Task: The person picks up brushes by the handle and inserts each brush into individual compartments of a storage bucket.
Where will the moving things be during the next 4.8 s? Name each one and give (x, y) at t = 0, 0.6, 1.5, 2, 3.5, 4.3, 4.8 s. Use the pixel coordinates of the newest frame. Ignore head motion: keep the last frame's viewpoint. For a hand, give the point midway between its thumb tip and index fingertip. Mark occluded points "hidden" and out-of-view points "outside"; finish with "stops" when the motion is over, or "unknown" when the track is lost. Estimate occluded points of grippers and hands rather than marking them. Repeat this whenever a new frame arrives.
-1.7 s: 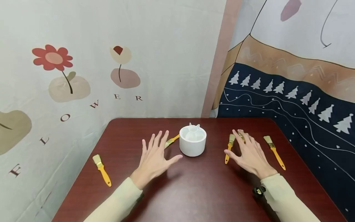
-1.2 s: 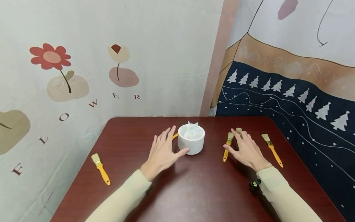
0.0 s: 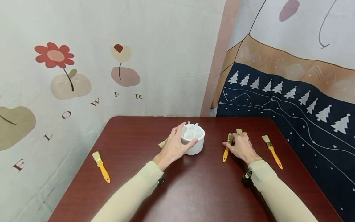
white round compartment bucket: (193, 139) (193, 142) (192, 149) stops
yellow-handled paintbrush: (227, 147) (229, 146) (229, 147) (230, 148) (217, 137) (204, 134) (197, 135)
left hand: (187, 131) (187, 133) (186, 141) stops
right hand: (223, 141) (221, 141) (222, 143) (222, 144) (211, 134) (199, 135) (193, 136)

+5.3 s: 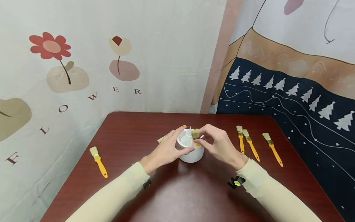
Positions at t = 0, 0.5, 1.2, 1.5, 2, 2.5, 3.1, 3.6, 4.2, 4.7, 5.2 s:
yellow-handled paintbrush: (196, 138) (194, 143) (180, 136) stops
yellow-handled paintbrush: (241, 138) (241, 138) (241, 138) (241, 138) (241, 138) (241, 138) (240, 139) (237, 140) (232, 136) stops
right hand: (191, 141) (191, 146) (197, 144) (205, 139) (220, 136) (232, 135) (234, 137) (230, 138) (229, 139) (228, 135) (226, 136)

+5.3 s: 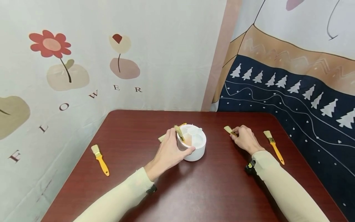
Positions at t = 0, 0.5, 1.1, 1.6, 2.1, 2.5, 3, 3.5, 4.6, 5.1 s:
yellow-handled paintbrush: (232, 132) (233, 133) (233, 132) (234, 134) (233, 136) (231, 135) (226, 134) (220, 131) (205, 132) (197, 132)
right hand: (228, 134) (228, 135) (228, 133) (226, 131) (224, 132) (222, 132) (219, 132) (214, 132) (197, 132) (192, 134)

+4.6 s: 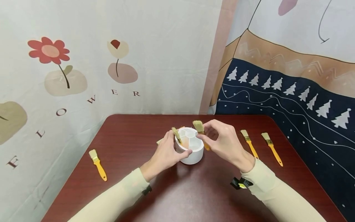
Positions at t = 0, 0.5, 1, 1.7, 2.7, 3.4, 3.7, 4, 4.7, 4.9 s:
yellow-handled paintbrush: (202, 134) (196, 136) (194, 141) (194, 146) (181, 146) stops
right hand: (195, 135) (190, 137) (187, 141) (188, 150) (203, 137) (230, 132) (241, 135) (244, 140) stops

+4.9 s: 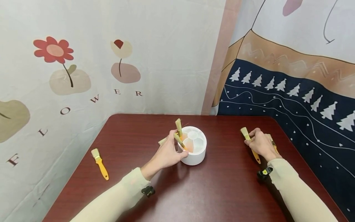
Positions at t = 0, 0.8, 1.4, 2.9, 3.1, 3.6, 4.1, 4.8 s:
yellow-handled paintbrush: (250, 144) (241, 139) (234, 137) (203, 136) (199, 137) (192, 148) (185, 148) (185, 148)
right hand: (244, 139) (234, 135) (226, 134) (195, 136) (192, 137) (189, 149) (202, 136) (260, 136)

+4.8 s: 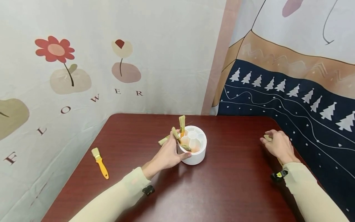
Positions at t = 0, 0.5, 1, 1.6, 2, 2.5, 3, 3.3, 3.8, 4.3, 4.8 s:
yellow-handled paintbrush: (272, 142) (274, 150) (273, 149) (267, 144) (263, 142) (257, 140) (247, 137) (238, 136) (223, 135) (212, 132) (204, 131)
right hand: (260, 136) (268, 143) (269, 144) (261, 138) (256, 136) (249, 133) (238, 133) (230, 133) (215, 133) (206, 133) (198, 133)

